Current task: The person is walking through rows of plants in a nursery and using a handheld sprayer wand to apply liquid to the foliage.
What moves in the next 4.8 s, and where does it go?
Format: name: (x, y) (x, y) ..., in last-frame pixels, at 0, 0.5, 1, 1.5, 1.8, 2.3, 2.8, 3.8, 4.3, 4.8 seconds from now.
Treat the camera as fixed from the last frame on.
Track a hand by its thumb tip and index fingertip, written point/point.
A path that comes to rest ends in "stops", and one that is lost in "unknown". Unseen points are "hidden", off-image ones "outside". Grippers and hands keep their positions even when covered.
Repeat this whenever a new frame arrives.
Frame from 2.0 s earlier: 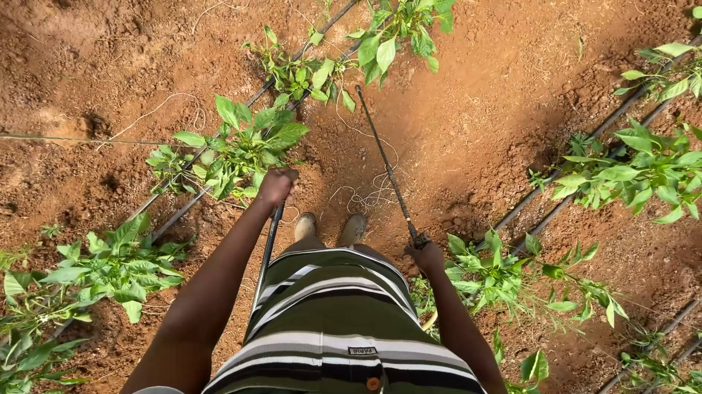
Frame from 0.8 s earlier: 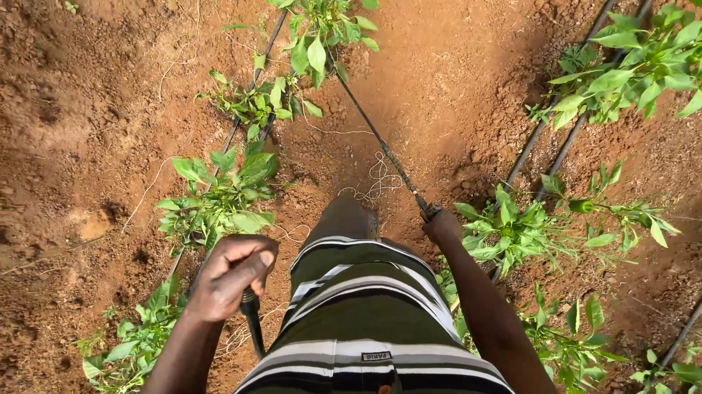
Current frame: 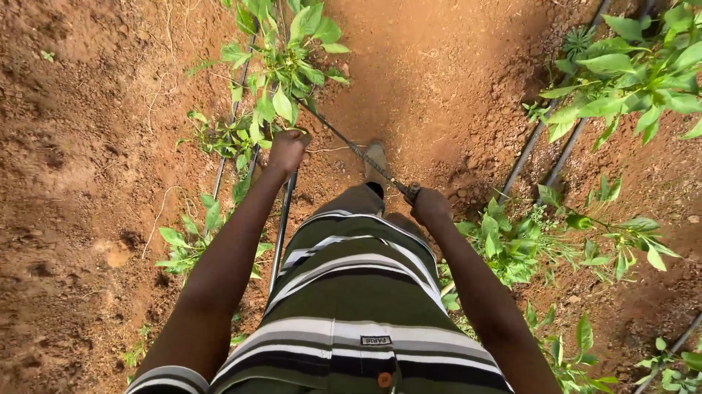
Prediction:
black sprayer wand: (355, 149) (379, 111) (400, 78) (372, 29) (360, 36) (365, 46) (372, 53) (388, 62) (396, 68) (415, 22)
sprayer pump lever with black grip: (285, 210) (307, 192) (352, 168) (350, 212) (334, 189) (293, 203) (321, 158) (327, 167) (314, 165) (305, 159)
left hand: (309, 139)/(307, 150) (319, 116)/(321, 125) (339, 87)/(343, 97) (338, 154)/(344, 169) (308, 134)/(311, 146) (291, 149)/(296, 174) (306, 76)/(310, 89) (321, 101)/(319, 113) (312, 103)/(312, 110) (297, 93)/(301, 97)
right hand: (414, 211)/(424, 205) (452, 170)/(462, 168) (483, 118)/(495, 105) (448, 88)/(464, 75) (437, 95)/(449, 92) (440, 105)/(450, 95) (460, 110)/(471, 108) (459, 129)/(482, 123) (454, 127)/(466, 128) (459, 93)/(474, 101)

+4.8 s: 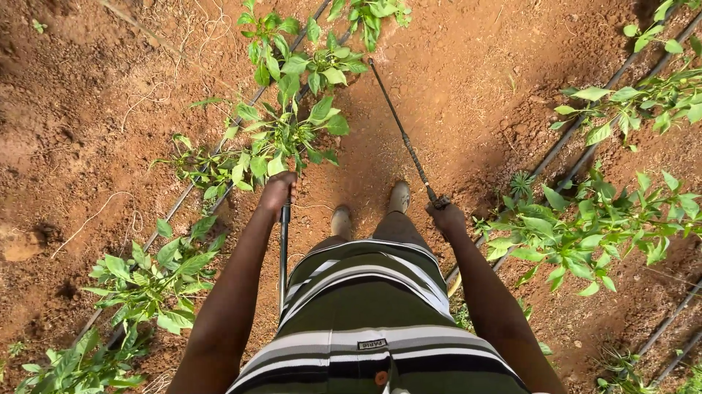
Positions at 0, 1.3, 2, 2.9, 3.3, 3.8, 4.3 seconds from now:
black sprayer wand: (407, 142) (449, 114) (453, 121) (446, 123) (448, 75) (441, 15) (438, 3)
sprayer pump lever with black grip: (284, 235) (387, 219) (411, 238) (363, 201) (371, 161) (390, 39) (373, 75)
left hand: (296, 177)/(298, 180) (391, 148)/(389, 169) (409, 173)/(411, 194) (377, 129)/(374, 139) (393, 89)/(387, 106) outside (390, 14)/(382, 30)
right hand: (427, 209)/(437, 218) (473, 191)/(490, 193) (480, 204)/(500, 206) (481, 186)/(493, 200) (477, 140)/(482, 155) (471, 73)/(476, 89) (474, 62)/(484, 79)

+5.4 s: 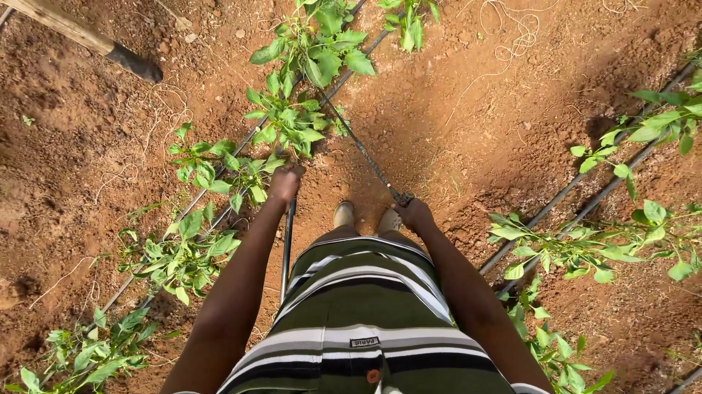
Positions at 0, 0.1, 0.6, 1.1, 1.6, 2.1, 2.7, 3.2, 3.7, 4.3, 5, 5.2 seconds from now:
black sprayer wand: (361, 148) (364, 148) (394, 156) (430, 139) (406, 128) (405, 125) (408, 136) (420, 151) (445, 135) (470, 117) (481, 6) (484, 0)
sprayer pump lever with black grip: (288, 230) (292, 229) (307, 221) (257, 271) (242, 239) (263, 228) (169, 265) (287, 208) (345, 182) (379, 156) (394, 27) (402, 39)
left hand: (302, 171)/(305, 176) (307, 169)/(309, 174) (331, 162)/(331, 170) (281, 224)/(280, 234) (259, 176)/(264, 184) (280, 171)/(279, 180) (185, 233)/(175, 245) (314, 153)/(308, 164) (377, 129)/(369, 137) (417, 87)/(411, 97) outside outside/(413, 4)
right hand: (393, 201)/(402, 214) (395, 203)/(406, 216) (413, 220)/(430, 232) (430, 205)/(445, 211) (415, 207)/(420, 211) (406, 210)/(416, 212) (406, 222)/(415, 224) (427, 237)/(433, 241) (462, 215)/(471, 220) (496, 184)/(499, 193) (516, 76)/(517, 84) (523, 77)/(533, 77)

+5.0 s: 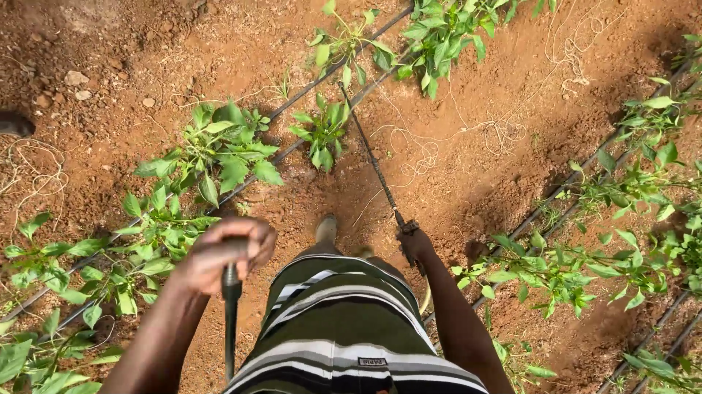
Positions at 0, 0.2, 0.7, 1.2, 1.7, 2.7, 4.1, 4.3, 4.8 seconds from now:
black sprayer wand: (375, 164) (379, 159) (373, 155) (378, 161) (382, 162) (394, 158) (436, 168) (431, 158) (419, 161)
sprayer pump lever with black grip: (230, 301) (246, 295) (254, 241) (276, 233) (282, 221) (340, 213) (348, 284) (306, 227) (280, 224)
left hand: (258, 252)/(255, 257) (275, 239)/(266, 253) (270, 168)/(272, 177) (298, 169)/(299, 178) (306, 162)/(306, 165) (362, 151)/(362, 161) (353, 259)/(343, 263) (333, 171)/(322, 181) (305, 166)/(303, 173)
right hand: (397, 233)/(399, 237) (403, 235)/(412, 234) (401, 236)/(408, 234) (404, 236)/(410, 236) (407, 242)/(413, 243) (430, 237)/(434, 237) (431, 229)/(432, 234) (422, 222)/(426, 227) (411, 233)/(414, 238)

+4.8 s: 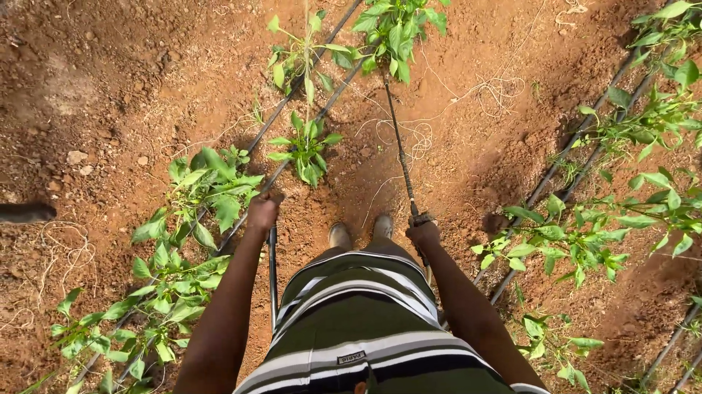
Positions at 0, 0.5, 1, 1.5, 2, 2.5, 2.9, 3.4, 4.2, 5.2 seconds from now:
black sprayer wand: (401, 156) (399, 148) (397, 141) (402, 150) (416, 151) (436, 146) (444, 141) (475, 85) (470, 31) (491, 17)
sprayer pump lever with black grip: (272, 258) (212, 365) (239, 271) (241, 293) (282, 241) (351, 210) (372, 189) (462, 70) (482, 32) (482, 81)
left hand: (283, 196)/(283, 203) (174, 332)/(188, 354) (238, 207)/(237, 218) (240, 239)/(241, 255) (296, 185)/(296, 190) (370, 156)/(370, 162) (399, 130)/(398, 136) (473, 41)/(467, 57) outside (473, 20)/(469, 25)
right hand: (411, 232)/(415, 236) (398, 222)/(406, 223) (396, 210)/(402, 216) (412, 222)/(419, 230) (429, 229)/(435, 231) (461, 223)/(465, 225) (472, 201)/(477, 207) (502, 153)/(509, 159) (511, 83)/(522, 86) (543, 66)/(550, 69)

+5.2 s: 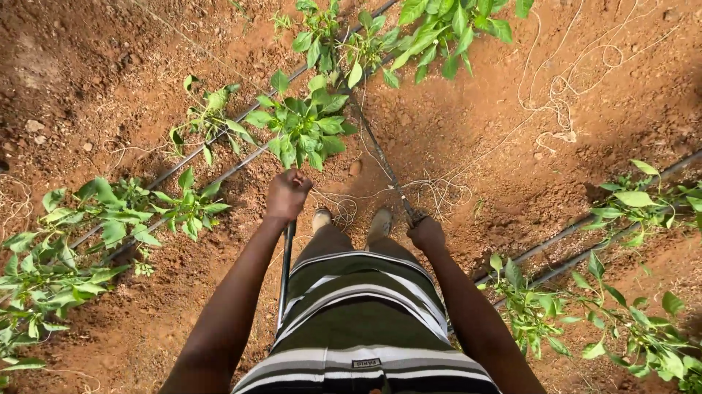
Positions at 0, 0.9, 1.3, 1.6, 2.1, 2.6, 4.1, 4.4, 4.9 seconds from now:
black sprayer wand: (382, 159) (375, 176) (363, 191) (367, 197) (419, 175) (452, 164) (466, 157) (484, 156) (497, 140)
sprayer pump lever with black grip: (287, 252) (266, 251) (260, 242) (261, 234) (268, 227) (298, 265) (351, 157) (376, 155) (457, 123)
left hand: (311, 183)/(310, 184) (289, 194)/(287, 202) (294, 194)/(290, 200) (298, 188)/(294, 193) (302, 173)/(303, 178) (344, 202)/(330, 215) (389, 129)/(379, 139) (430, 108)/(421, 108) (487, 75)/(474, 86)
right hand: (412, 231)/(420, 235) (397, 258)/(410, 265) (379, 275)/(395, 280) (377, 269)/(392, 273) (409, 250)/(422, 252) (447, 248)/(453, 251) (478, 247)/(490, 255) (497, 243)/(509, 253) (533, 222)/(546, 227)

